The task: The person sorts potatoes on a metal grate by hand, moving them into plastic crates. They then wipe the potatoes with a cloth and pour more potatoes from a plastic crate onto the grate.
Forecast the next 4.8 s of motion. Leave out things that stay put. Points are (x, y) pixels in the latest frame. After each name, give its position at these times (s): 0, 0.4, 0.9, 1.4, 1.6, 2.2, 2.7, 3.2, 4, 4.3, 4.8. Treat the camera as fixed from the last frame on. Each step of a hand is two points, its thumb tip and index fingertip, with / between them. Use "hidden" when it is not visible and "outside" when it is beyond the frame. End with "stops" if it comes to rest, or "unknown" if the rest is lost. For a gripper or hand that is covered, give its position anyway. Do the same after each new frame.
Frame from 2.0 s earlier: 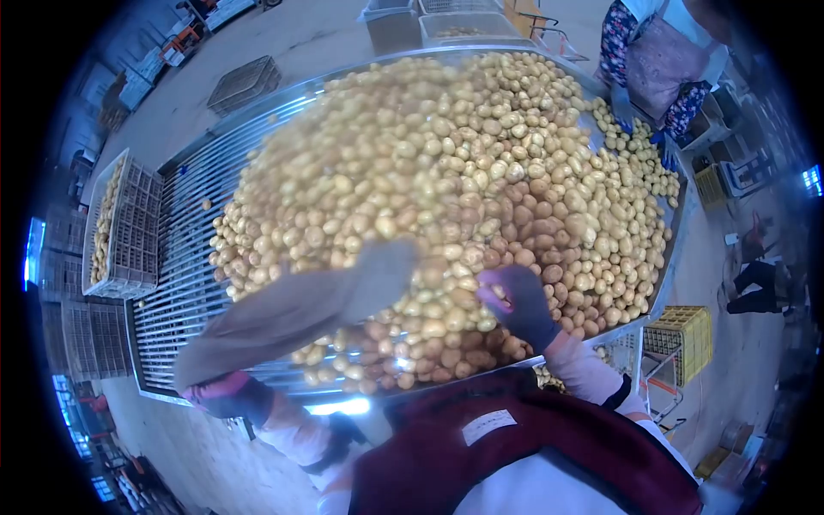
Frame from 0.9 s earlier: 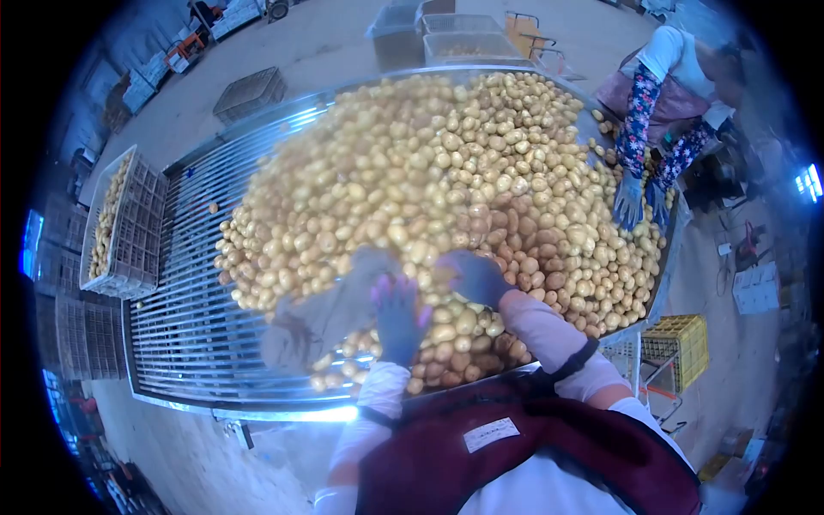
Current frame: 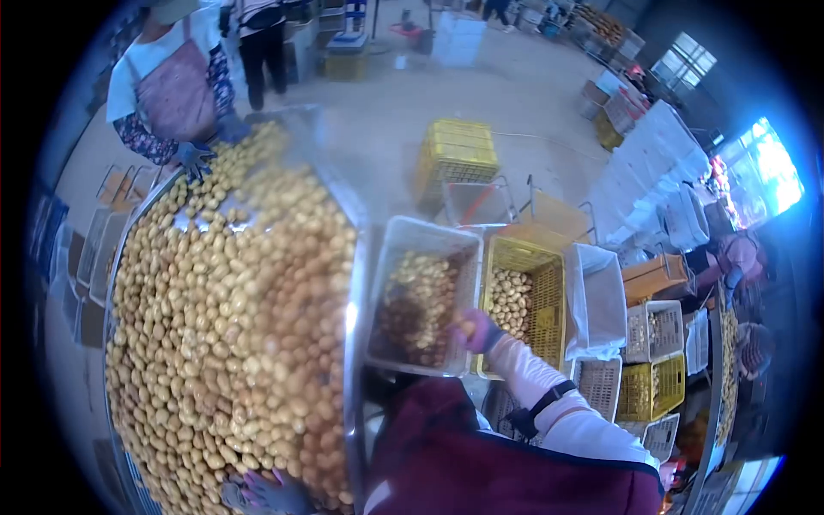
handful of potatoes: (465, 328) (548, 241) hidden hidden hidden hidden hidden hidden hidden hidden hidden
handful of potatoes: hidden hidden hidden hidden hidden hidden (234, 386) (400, 319) hidden hidden hidden
left hand: (275, 467)/(247, 471) (274, 469)/(244, 472) (245, 490)/(226, 499) (245, 490)/(226, 500) (236, 484)/(215, 492) (216, 414)/(197, 405) (238, 431)/(220, 430) (263, 411)/(238, 400) (220, 415)/(206, 413) (217, 452)/(209, 447) (242, 448)/(227, 440)
right hand: (462, 308)/(455, 308) (565, 225)/(543, 220) (388, 279)/(380, 275) (238, 354)/(240, 344) (200, 312)/(205, 305) (205, 368)/(196, 362) (229, 382)/(221, 380) (407, 305)/(390, 302) (285, 393)/(264, 387) (255, 413)/(232, 398) (246, 406)/(236, 395)

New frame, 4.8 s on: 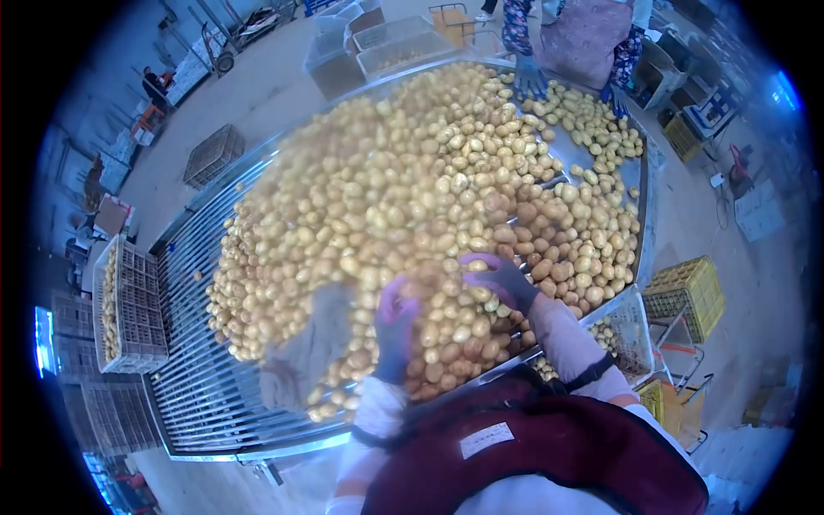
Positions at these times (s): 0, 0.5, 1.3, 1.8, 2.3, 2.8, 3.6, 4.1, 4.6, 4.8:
handful of potatoes: (474, 268) (589, 382) hidden hidden hidden hidden hidden hidden hidden hidden
handful of potatoes: hidden hidden hidden hidden (540, 312) (615, 406) hidden hidden hidden hidden
left hand: (421, 303)/(410, 280) (549, 381)/(562, 360) (394, 338)/(379, 317) (449, 293)/(444, 272) (517, 330)/(516, 301) (565, 404)/(587, 362) (451, 350)/(452, 327) (453, 344)/(450, 328) (470, 372)/(467, 358) (460, 367)/(458, 351)
right hand: (465, 285)/(460, 267) (597, 384)/(582, 373) (504, 328)/(510, 302) (512, 297)/(509, 283) (569, 299)/(537, 292) (634, 401)/(627, 389) (492, 349)/(491, 330) (521, 255)/(528, 246) (465, 332)/(468, 319) (468, 349)/(463, 332)

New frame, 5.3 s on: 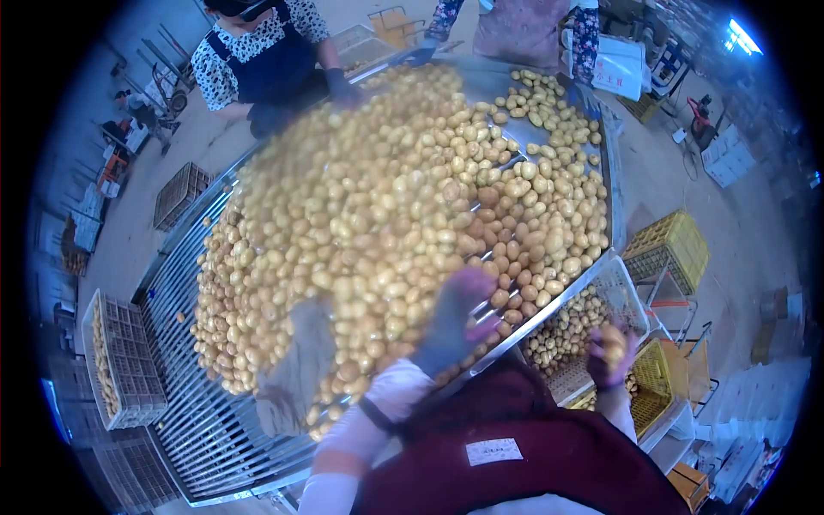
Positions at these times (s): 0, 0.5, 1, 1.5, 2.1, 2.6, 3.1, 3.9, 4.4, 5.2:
handful of potatoes: hidden hidden hidden hidden (532, 289) (649, 398) hidden hidden hidden hidden
left hand: (492, 315)/(483, 277) (420, 222)/(409, 209) (413, 247)/(405, 234) (408, 239)/(400, 227) (536, 315)/(541, 280) (421, 292)/(401, 261) (417, 310)/(387, 278) (415, 242)/(401, 226) (384, 268)/(365, 247) (370, 225)/(365, 212)
right hand: (627, 333)/(611, 324) (616, 321)/(619, 313) (461, 211)/(453, 195) (426, 215)/(423, 205) (531, 262)/(512, 267) (665, 395)/(656, 388) (516, 231)/(532, 203) (459, 166)/(457, 160) (408, 204)/(405, 199) (397, 244)/(389, 236)

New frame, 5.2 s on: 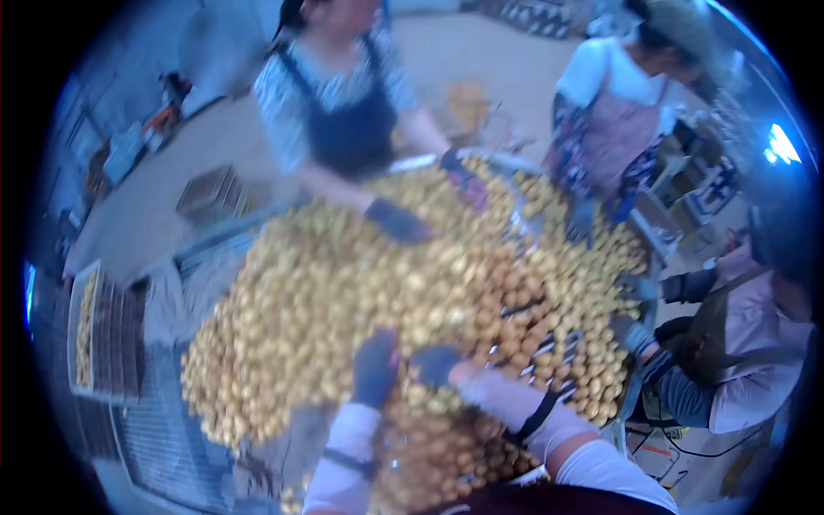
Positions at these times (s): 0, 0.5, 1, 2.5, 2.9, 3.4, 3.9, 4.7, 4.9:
handful of potatoes: hidden hidden hidden hidden hidden hidden (455, 432) outside hidden
left hand: (396, 356)/(394, 340) (409, 396)/(398, 375) (485, 445)/(490, 429) (444, 462)/(434, 432) (452, 431)/(454, 413) (394, 442)/(384, 423) (411, 459)/(403, 433) (329, 468)/(311, 446) (347, 482)/(336, 465)
right hand: (417, 377)/(410, 363) (440, 398)/(435, 377) (501, 483)/(485, 460) (504, 333)/(512, 310) (432, 386)/(423, 368) (396, 403)/(391, 393) (454, 429)/(436, 415) outside/(620, 505) (610, 511)/(617, 505)

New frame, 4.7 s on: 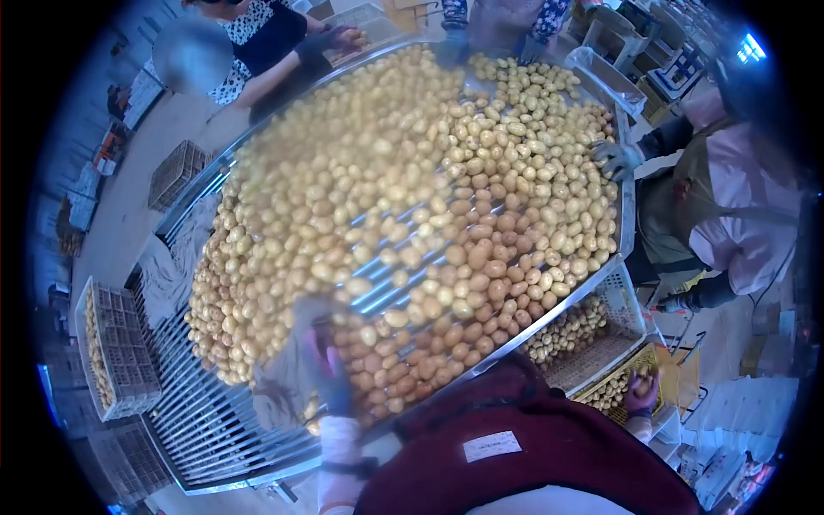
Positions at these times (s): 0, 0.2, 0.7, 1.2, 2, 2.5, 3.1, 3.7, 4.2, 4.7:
handful of potatoes: hidden hidden hidden hidden (361, 356) (461, 319) (642, 395) hidden hidden hidden
left hand: (335, 349)/(313, 331) (360, 369)/(343, 350) (387, 352)/(374, 323) (394, 324)/(384, 289) (330, 353)/(343, 330) (461, 308)/(450, 282) (371, 332)/(354, 310) (403, 396)/(370, 369) (459, 317)/(438, 273) (318, 404)/(304, 394)
right hand: (651, 369)/(648, 358) (639, 366)/(644, 361) (474, 234)/(468, 214) (436, 284)/(427, 272) (417, 343)/(405, 335) (483, 291)/(443, 296) (658, 392)/(652, 383) (454, 304)/(445, 274) (449, 252)/(439, 225) (453, 307)/(447, 289)

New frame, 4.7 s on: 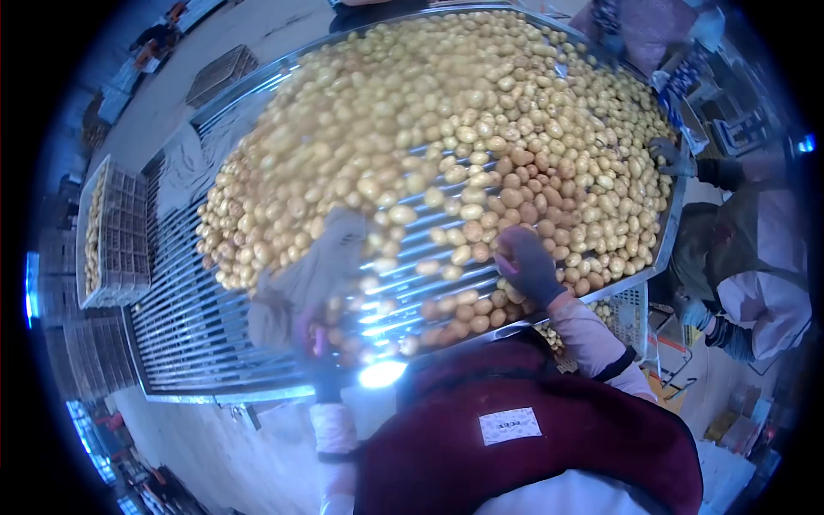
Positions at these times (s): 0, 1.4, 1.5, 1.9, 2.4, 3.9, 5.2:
handful of potatoes: hidden hidden hidden (373, 297) (546, 296) hidden hidden
left hand: (324, 327)/(311, 313) (387, 310)/(381, 287) (386, 307)/(383, 285) (353, 289)/(385, 274) (543, 329)/(553, 296) (456, 270)/(453, 238) (484, 208)/(474, 176)
right hand: (498, 261)/(499, 241) (439, 317)/(423, 302) (430, 324)/(417, 313) (433, 303)/(423, 296) (571, 267)/(544, 247) (612, 366)/(610, 366) (553, 143)/(561, 120)

